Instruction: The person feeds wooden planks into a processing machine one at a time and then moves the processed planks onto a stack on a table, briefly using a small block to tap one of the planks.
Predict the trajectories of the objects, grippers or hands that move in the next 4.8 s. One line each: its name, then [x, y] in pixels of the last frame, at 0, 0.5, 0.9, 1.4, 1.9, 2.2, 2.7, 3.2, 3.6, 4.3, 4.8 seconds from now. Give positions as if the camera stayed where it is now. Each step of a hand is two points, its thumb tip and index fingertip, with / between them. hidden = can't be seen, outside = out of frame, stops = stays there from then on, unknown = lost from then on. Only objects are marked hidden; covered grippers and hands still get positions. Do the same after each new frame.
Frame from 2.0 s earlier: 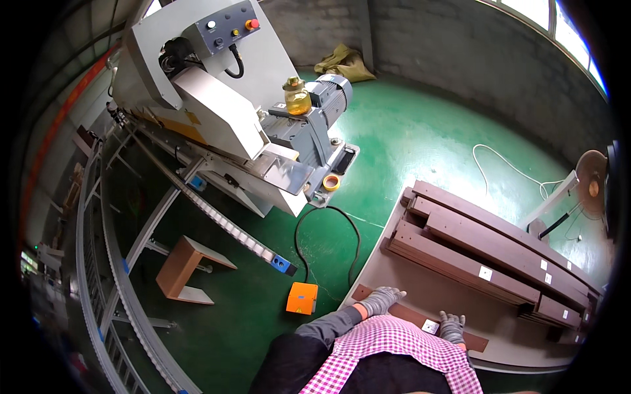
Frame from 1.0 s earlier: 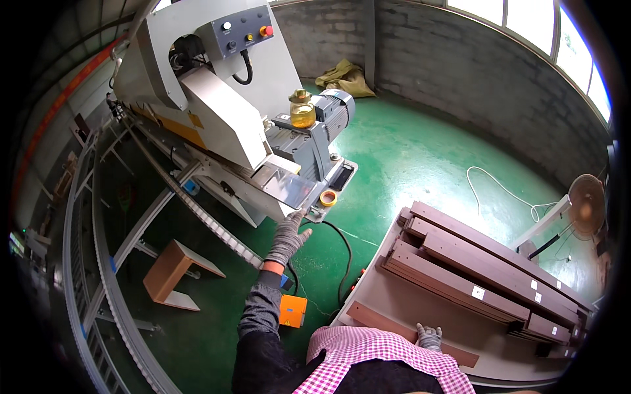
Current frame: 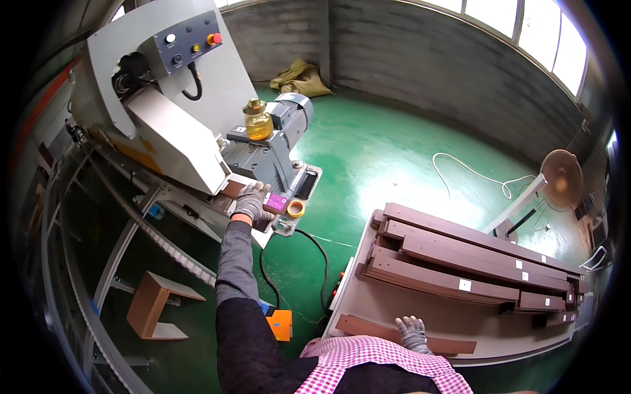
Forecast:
brown plank with purple sticker: [242, 193] [310, 228] [397, 312] [414, 342] [412, 341] [406, 339] stops
brown plank with white label: hidden hidden hidden hidden hidden hidden hidden hidden hidden [226, 200] [234, 189]
left hand: [273, 216]/[268, 185] [362, 266]/[361, 241] [391, 324]/[405, 301] [369, 342]/[376, 318] [366, 339]/[371, 324] [363, 335]/[367, 325] [371, 325]/[373, 320] [367, 328]/[370, 306] [324, 282]/[317, 262] [274, 235]/[267, 216] [264, 222]/[249, 192]
right hand: [400, 335]/[397, 320] [417, 304]/[409, 298] [468, 322]/[458, 322] [466, 347]/[473, 345] [432, 354]/[439, 335] [435, 349]/[438, 334] [415, 348]/[420, 322] [412, 330]/[410, 324] [413, 332]/[409, 324] [414, 334]/[411, 325] [411, 341]/[412, 323]

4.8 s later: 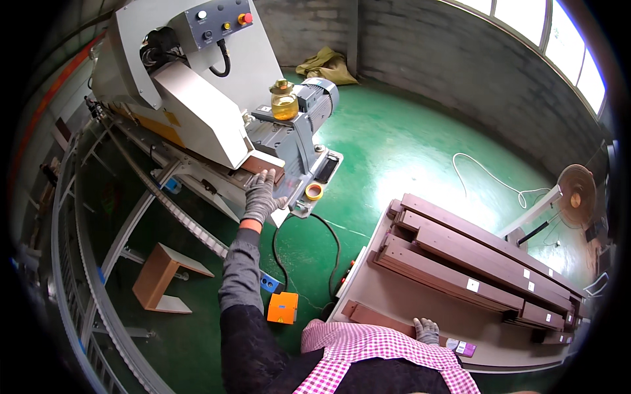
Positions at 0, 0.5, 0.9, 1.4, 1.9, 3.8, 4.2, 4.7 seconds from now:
brown plank with white label: [256, 164] [271, 171] [348, 231] [413, 324] [416, 334] stops
left hand: [283, 200]/[271, 169] [307, 201]/[305, 174] [392, 266]/[400, 256] [372, 319]/[392, 299] [381, 332]/[396, 309] [388, 317]/[388, 315] [387, 318]/[388, 316] [363, 299]/[348, 280]
right hand: [413, 337]/[416, 319] [421, 334]/[425, 318] [440, 304]/[424, 297] [473, 340]/[469, 339] [457, 348]/[477, 341] [431, 342]/[436, 329] [432, 336]/[435, 324] [428, 349]/[453, 323]

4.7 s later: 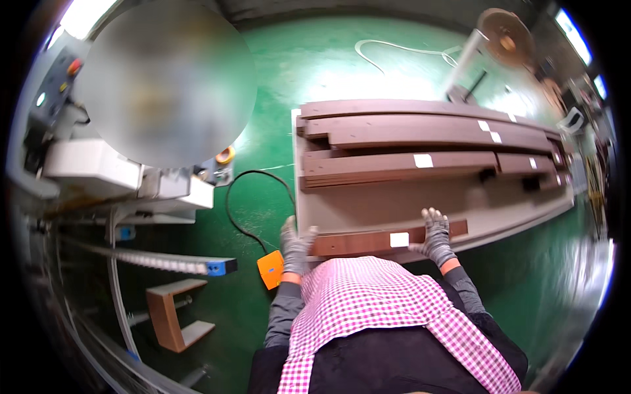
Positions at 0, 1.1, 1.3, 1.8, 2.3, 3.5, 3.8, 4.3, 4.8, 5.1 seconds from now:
brown plank with white label: [388, 240] [430, 232] [467, 227] [505, 212] [539, 205] [567, 192] [559, 187] stops
left hand: [317, 229]/[293, 218] [342, 231]/[345, 229] [392, 222]/[391, 222] [461, 203]/[455, 206] [507, 204]/[501, 207] [545, 194]/[540, 196] [532, 202]/[524, 203] [467, 275]/[462, 270] [431, 294]/[429, 288] [380, 289]/[379, 280]
right hand: [415, 246]/[427, 210] [449, 223]/[440, 227] [474, 217]/[464, 224] [495, 218]/[492, 214] [534, 207]/[525, 208] [561, 193]/[556, 195] [556, 200]/[547, 197] [494, 215]/[495, 203] [482, 223]/[490, 208] [482, 221]/[494, 206]

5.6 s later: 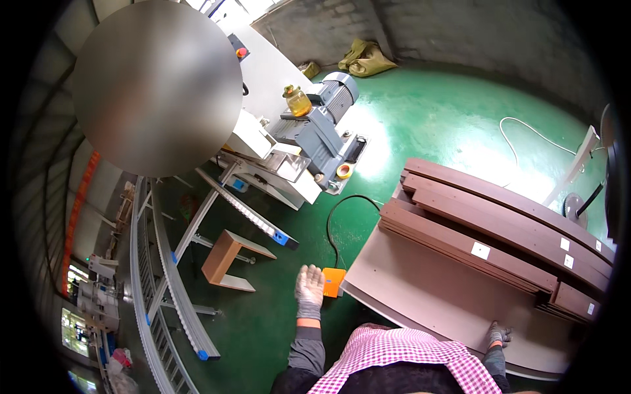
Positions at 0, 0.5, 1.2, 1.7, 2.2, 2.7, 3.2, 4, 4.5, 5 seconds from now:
left hand: [301, 273]/[306, 266] [270, 205]/[276, 202] [270, 193]/[280, 196] [317, 189]/[305, 177] [323, 174]/[326, 172] [302, 177]/[320, 179] [285, 182]/[305, 180] [279, 187]/[298, 186] [284, 185]/[298, 185] [288, 177]/[309, 180]
right hand: [495, 324]/[512, 329] [423, 304]/[442, 303] [431, 299]/[439, 303] [429, 313]/[432, 314] [429, 325]/[428, 327] [434, 327]/[432, 330] [432, 318]/[429, 320] [429, 313]/[427, 314] [424, 314]/[421, 315] [421, 310]/[418, 312]

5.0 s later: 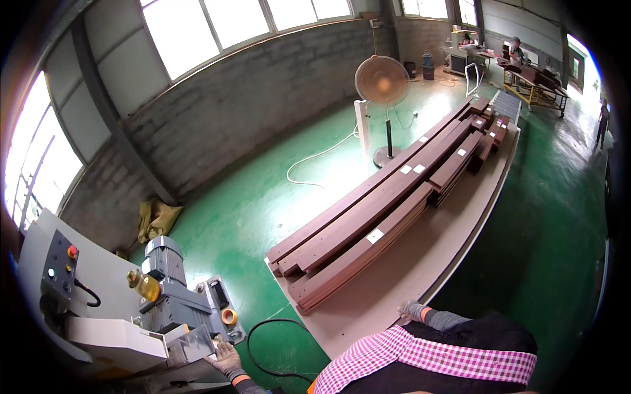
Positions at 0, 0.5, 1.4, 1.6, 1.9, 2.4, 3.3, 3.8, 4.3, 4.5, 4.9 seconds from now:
long narrow brown plank: hidden hidden hidden [168, 346] [168, 346] [183, 337] [269, 316] [366, 287] [377, 260] [378, 260] [380, 265]
left hand: [201, 356]/[217, 345] [203, 345]/[213, 335] [210, 342]/[213, 337] [206, 352]/[219, 334] [206, 356]/[219, 335] [202, 328]/[209, 319] [288, 309]/[289, 305] [300, 326]/[302, 323] [328, 303]/[326, 303] [331, 302]/[329, 302] [335, 313]/[334, 315]
right hand: [396, 309]/[397, 312] [393, 303]/[393, 306] [369, 306]/[368, 306] [366, 308]/[364, 307] [367, 309]/[367, 307] [382, 309]/[382, 308] [359, 274]/[356, 275] [411, 253]/[410, 256] [399, 252]/[401, 250] [397, 252]/[399, 250] [400, 264]/[398, 268]

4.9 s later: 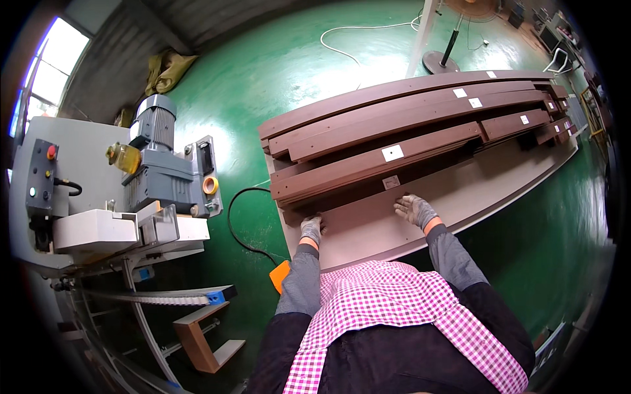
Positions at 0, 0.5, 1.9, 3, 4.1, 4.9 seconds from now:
narrow brown plank: hidden hidden [141, 226] [164, 212] [354, 237] [373, 220]
left hand: [318, 212]/[316, 214] [290, 220]/[282, 214] [221, 250]/[212, 245] [196, 211]/[184, 192] [306, 258]/[305, 231] [305, 249]/[290, 230]
right hand: [406, 195]/[402, 196] [409, 192]/[410, 180] [378, 206]/[379, 202] [378, 248]/[378, 245] [446, 208]/[439, 210] [386, 230]/[392, 210]

